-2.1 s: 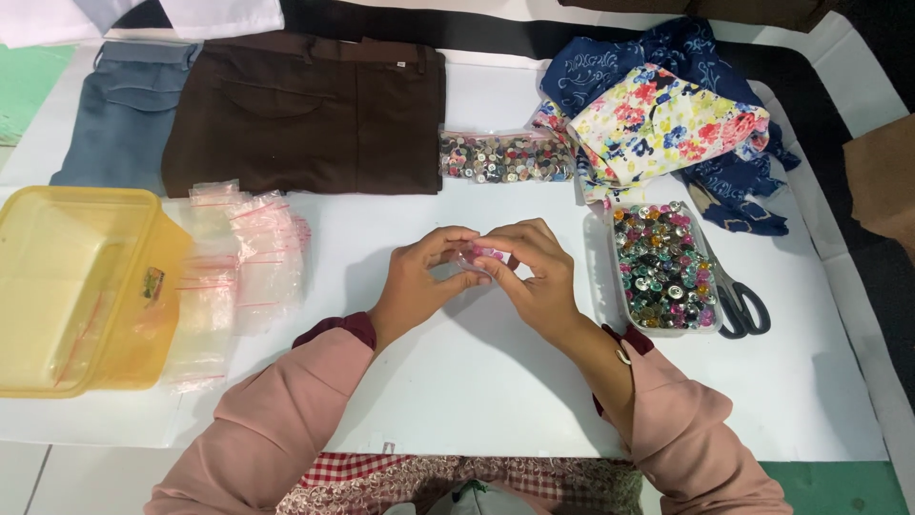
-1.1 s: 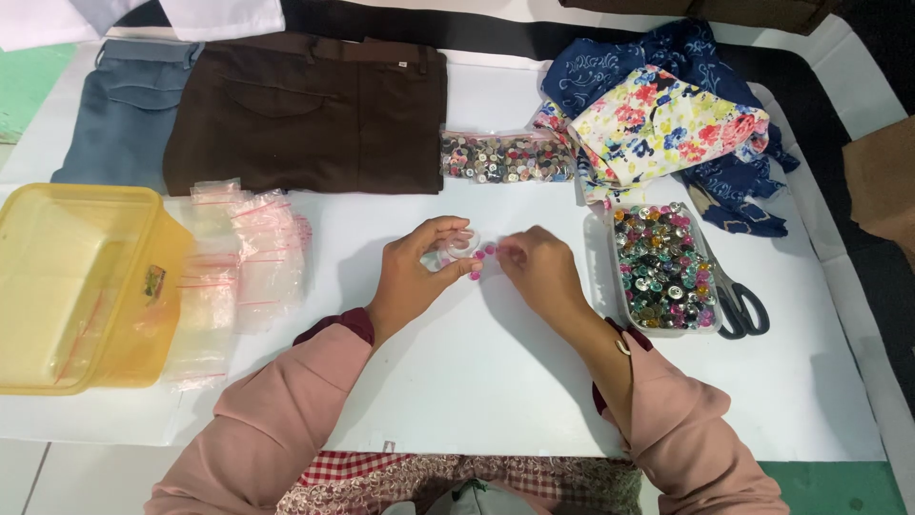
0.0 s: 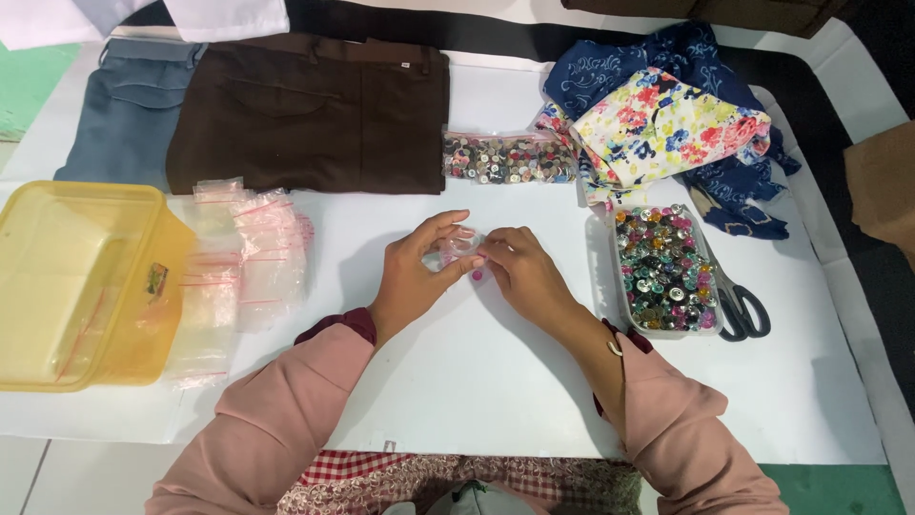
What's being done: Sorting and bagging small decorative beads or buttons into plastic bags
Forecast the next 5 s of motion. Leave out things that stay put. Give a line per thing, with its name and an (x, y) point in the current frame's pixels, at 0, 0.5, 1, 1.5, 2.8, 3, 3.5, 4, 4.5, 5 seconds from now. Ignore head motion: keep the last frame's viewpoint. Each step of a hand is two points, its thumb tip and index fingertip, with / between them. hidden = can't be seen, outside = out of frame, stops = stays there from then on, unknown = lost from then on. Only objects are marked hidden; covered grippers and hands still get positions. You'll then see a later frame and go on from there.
small clear zip bag with pink buttons: (455, 250) (454, 250) (463, 256) (453, 247) (457, 256) (460, 255) (477, 258) (471, 248) (421, 254) (133, 264)
left hand: (479, 259)/(467, 211) (480, 262)/(465, 213) (491, 277)/(479, 225) (466, 246)/(460, 208) (478, 273)/(475, 221) (483, 268)/(471, 214) (480, 254)/(476, 252) (461, 239)/(458, 241) (413, 246)/(404, 233) (15, 256)/outside
right hand: (493, 262)/(481, 253) (500, 247)/(493, 242) (485, 253)/(473, 249) (489, 254)/(481, 242) (464, 269)/(473, 260) (480, 259)/(479, 254) (500, 238)/(495, 231) (467, 272)/(475, 245) (414, 282)/(422, 259) (122, 271)/(119, 230)

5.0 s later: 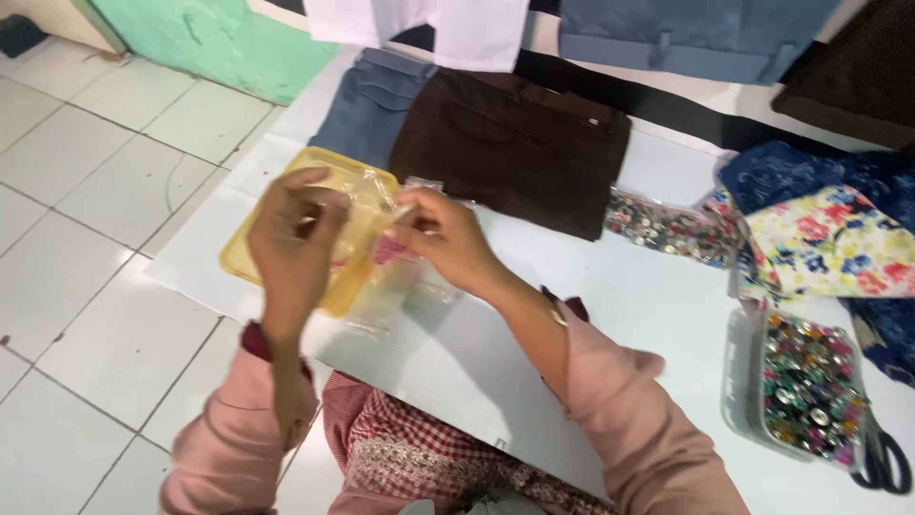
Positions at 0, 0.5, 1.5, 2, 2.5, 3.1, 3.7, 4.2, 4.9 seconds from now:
small clear zip bag with pink buttons: (393, 229) (338, 253) hidden hidden hidden hidden hidden hidden hidden
left hand: (343, 204)/(323, 171) (294, 244)/(297, 236) (528, 234)/(540, 210) (745, 345)/(754, 329) (832, 325)/(848, 319) (842, 332)/(874, 326) (833, 335)/(871, 325) (806, 315)/(842, 292) (655, 293)/(668, 273)
right hand: (388, 233)/(391, 202) (341, 253)/(335, 249) (509, 286)/(514, 273) (886, 369)/(893, 361) (866, 364)/(858, 339) (860, 362)/(864, 345) (859, 358)/(867, 343) (865, 353)/(874, 340) (697, 303)/(702, 294)

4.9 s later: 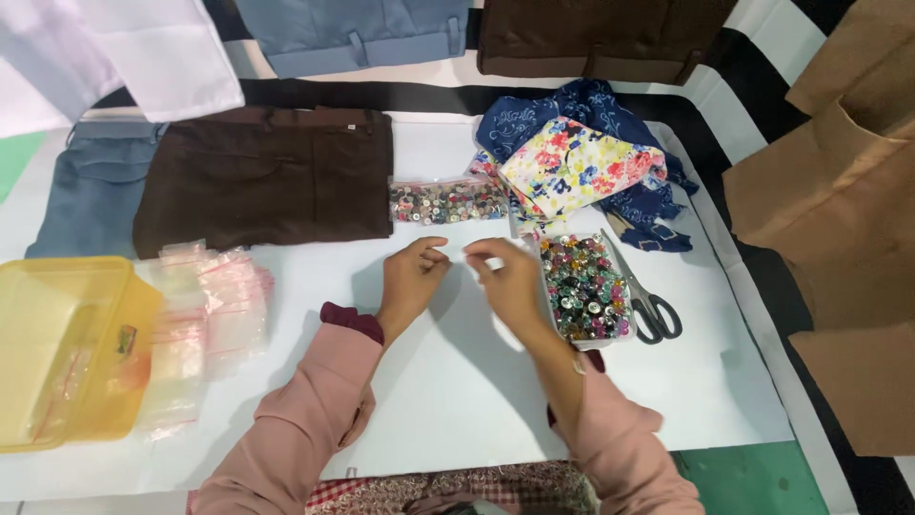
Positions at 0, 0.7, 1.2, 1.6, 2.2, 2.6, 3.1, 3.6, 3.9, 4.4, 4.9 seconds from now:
pink button: (467, 257) (437, 276) stops
pink button: hidden hidden hidden hidden hidden hidden hidden hidden hidden (465, 229) (426, 281)
pink button: hidden hidden hidden hidden hidden hidden hidden hidden hidden (616, 228) (443, 282)
left hand: (442, 264)/(445, 243) (419, 276)/(422, 254) (481, 257)/(495, 236) (566, 241)/(578, 234) (594, 245)/(587, 243) (593, 244)/(584, 242) (590, 244)/(586, 242) (590, 238)/(590, 237) (593, 232)/(594, 228) (462, 238)/(463, 226) (426, 288)/(425, 281)
right hand: (469, 260)/(466, 251) (444, 280)/(437, 270) (511, 260)/(507, 239) (621, 250)/(619, 235) (606, 254)/(605, 247) (608, 256)/(606, 248) (608, 264)/(609, 254) (610, 251)/(613, 244) (611, 248)/(616, 240) (611, 231)/(620, 216) (447, 290)/(445, 282)

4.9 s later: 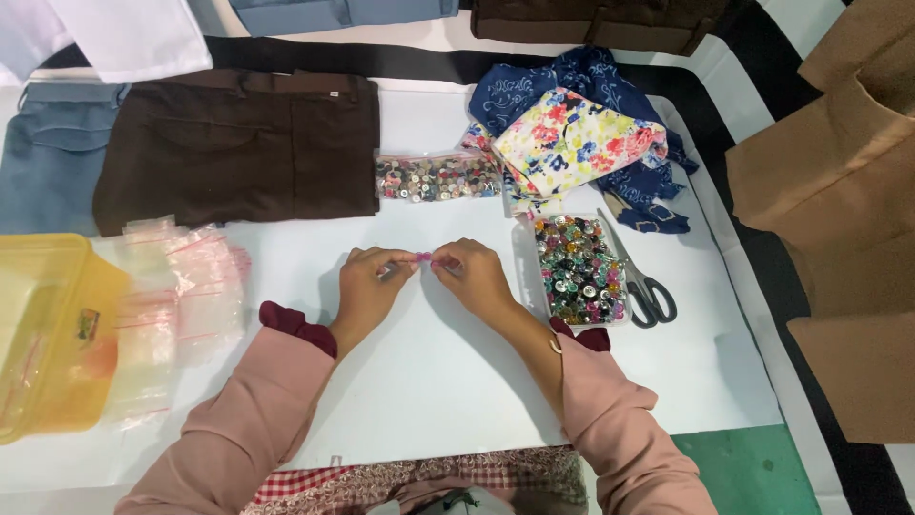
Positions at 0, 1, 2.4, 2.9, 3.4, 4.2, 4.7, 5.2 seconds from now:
pink button: hidden hidden hidden hidden hidden (499, 263) (433, 272) (434, 270)
left hand: (414, 268)/(414, 261) (418, 266)/(411, 246) (608, 278)/(605, 273) (612, 277)/(610, 269) (564, 267)/(568, 259) (412, 286)/(409, 276) (410, 281)/(411, 272) (405, 279)/(411, 269)
right hand: (437, 270)/(434, 261) (439, 271)/(435, 261) (625, 275)/(620, 251) (614, 277)/(612, 265) (615, 269)/(617, 259) (492, 269)/(497, 254) (435, 279)/(433, 269) (445, 279)/(441, 268)

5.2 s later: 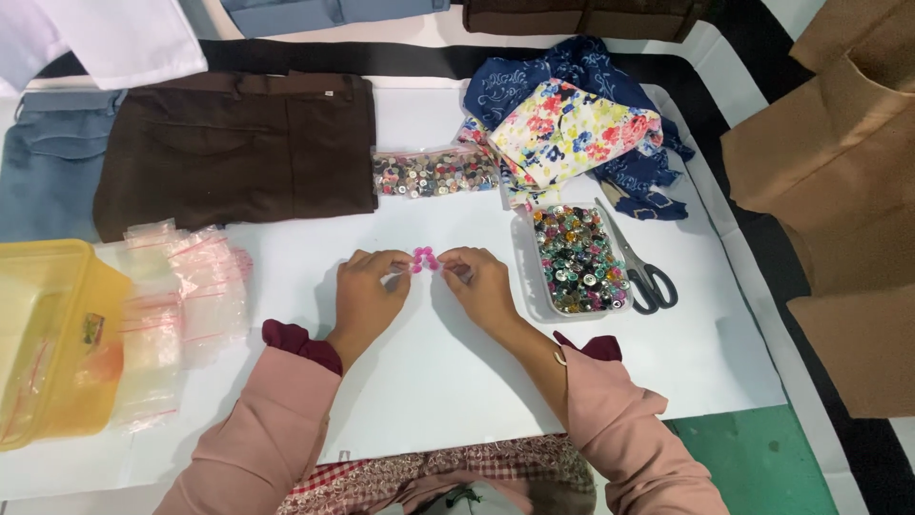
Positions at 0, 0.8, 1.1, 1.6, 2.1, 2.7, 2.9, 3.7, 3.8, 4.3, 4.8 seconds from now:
pink button: hidden hidden hidden hidden (597, 286) (497, 266) (435, 267) (417, 274) stops
pink button: hidden hidden hidden hidden hidden (626, 283) (578, 272) (438, 269) stops
left hand: (406, 275)/(411, 264) (568, 308)/(576, 298) (593, 301)/(594, 291) (595, 299)/(592, 290) (595, 297)/(595, 284) (493, 277)/(500, 265) (432, 274)/(437, 265) (413, 284)/(415, 271) (412, 284)/(414, 271) (392, 294)/(391, 270) (180, 377)/(159, 358)
right hand: (446, 274)/(441, 263) (641, 294)/(637, 279) (636, 303)/(632, 291) (633, 296)/(630, 286) (623, 285)/(625, 277) (629, 283)/(637, 275) (576, 274)/(580, 267) (441, 275)/(440, 272) (444, 273)/(442, 269) (416, 285)/(413, 284) (235, 347)/(227, 348)

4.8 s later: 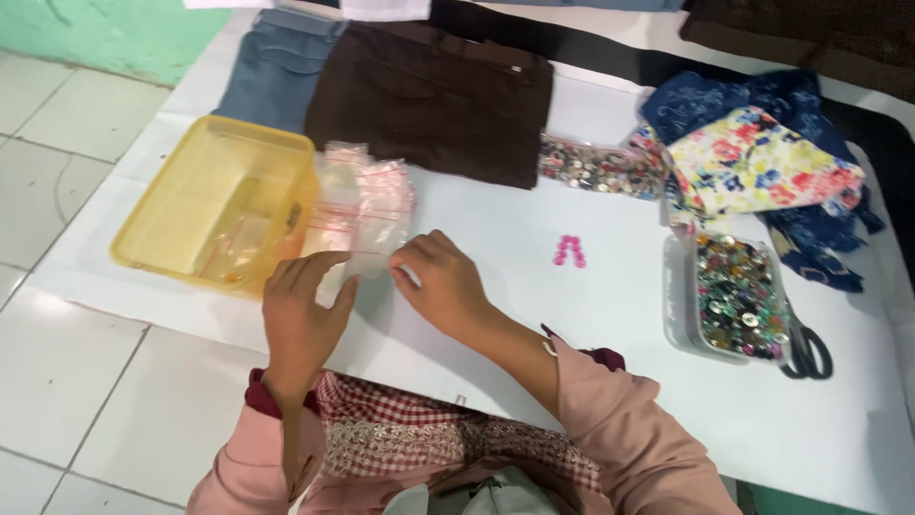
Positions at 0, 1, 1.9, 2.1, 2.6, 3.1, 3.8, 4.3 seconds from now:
small empty clear zip bag: hidden (309, 278) (512, 249) (540, 202) (566, 246) (580, 245) (576, 253) (560, 249)
left hand: (352, 280)/(347, 258) (320, 298)/(301, 271) (515, 238)/(514, 229) (552, 211)/(536, 187) (569, 241)/(564, 236) (575, 243)/(581, 245) (581, 271)/(593, 225) (568, 264)/(577, 229)
right hand: (398, 271)/(396, 269) (330, 272)/(319, 270) (561, 269)/(538, 272) (616, 237)/(597, 222) (591, 236)/(585, 230) (581, 248)/(586, 248) (576, 256)/(574, 244) (569, 251)/(572, 239)

